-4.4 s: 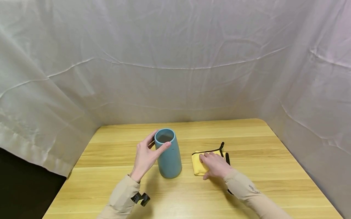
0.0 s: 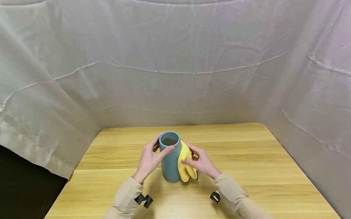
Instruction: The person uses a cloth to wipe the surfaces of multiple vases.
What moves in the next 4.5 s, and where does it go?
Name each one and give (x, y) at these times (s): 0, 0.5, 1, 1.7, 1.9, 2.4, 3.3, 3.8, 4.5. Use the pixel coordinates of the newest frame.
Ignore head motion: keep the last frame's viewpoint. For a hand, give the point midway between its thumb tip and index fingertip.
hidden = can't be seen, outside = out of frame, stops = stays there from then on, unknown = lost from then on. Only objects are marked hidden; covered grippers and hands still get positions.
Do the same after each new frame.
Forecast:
yellow cloth with black trim: (187, 162) (188, 166) (187, 164) (185, 152) (185, 152) (186, 157) (188, 167) (187, 160) (186, 155)
right hand: (183, 151) (184, 155) (184, 153) (181, 139) (181, 140) (181, 145) (183, 155) (182, 148) (181, 143)

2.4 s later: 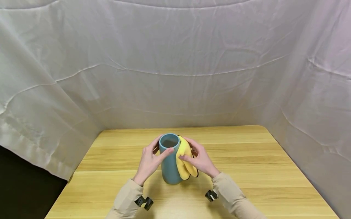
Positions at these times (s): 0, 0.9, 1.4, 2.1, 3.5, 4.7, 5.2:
yellow cloth with black trim: (186, 158) (188, 169) (187, 162) (186, 157) (189, 170) (186, 158) (188, 170)
right hand: (181, 147) (183, 157) (182, 150) (181, 144) (183, 157) (180, 146) (182, 159)

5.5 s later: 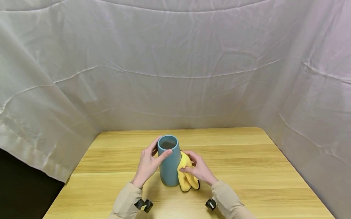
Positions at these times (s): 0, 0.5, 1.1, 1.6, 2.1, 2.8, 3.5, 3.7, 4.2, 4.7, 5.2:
yellow cloth with black trim: (187, 172) (186, 169) (185, 157) (185, 163) (187, 173) (186, 169) (184, 157) (184, 157) (186, 166) (187, 172) (186, 168)
right hand: (181, 161) (180, 156) (177, 144) (178, 150) (180, 160) (179, 155) (177, 144) (177, 144) (179, 153) (180, 159) (179, 155)

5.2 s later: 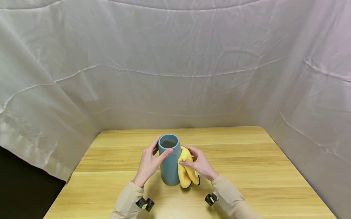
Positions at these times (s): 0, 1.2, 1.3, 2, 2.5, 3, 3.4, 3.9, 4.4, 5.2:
yellow cloth with black trim: (187, 167) (186, 161) (186, 164) (188, 170) (186, 159) (185, 156) (185, 158) (187, 169) (188, 170) (185, 156)
right hand: (180, 154) (179, 148) (179, 151) (181, 157) (178, 147) (178, 144) (178, 146) (180, 156) (180, 157) (178, 143)

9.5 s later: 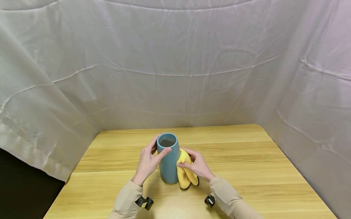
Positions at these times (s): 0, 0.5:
yellow cloth with black trim: (186, 168) (184, 156)
right hand: (178, 155) (176, 143)

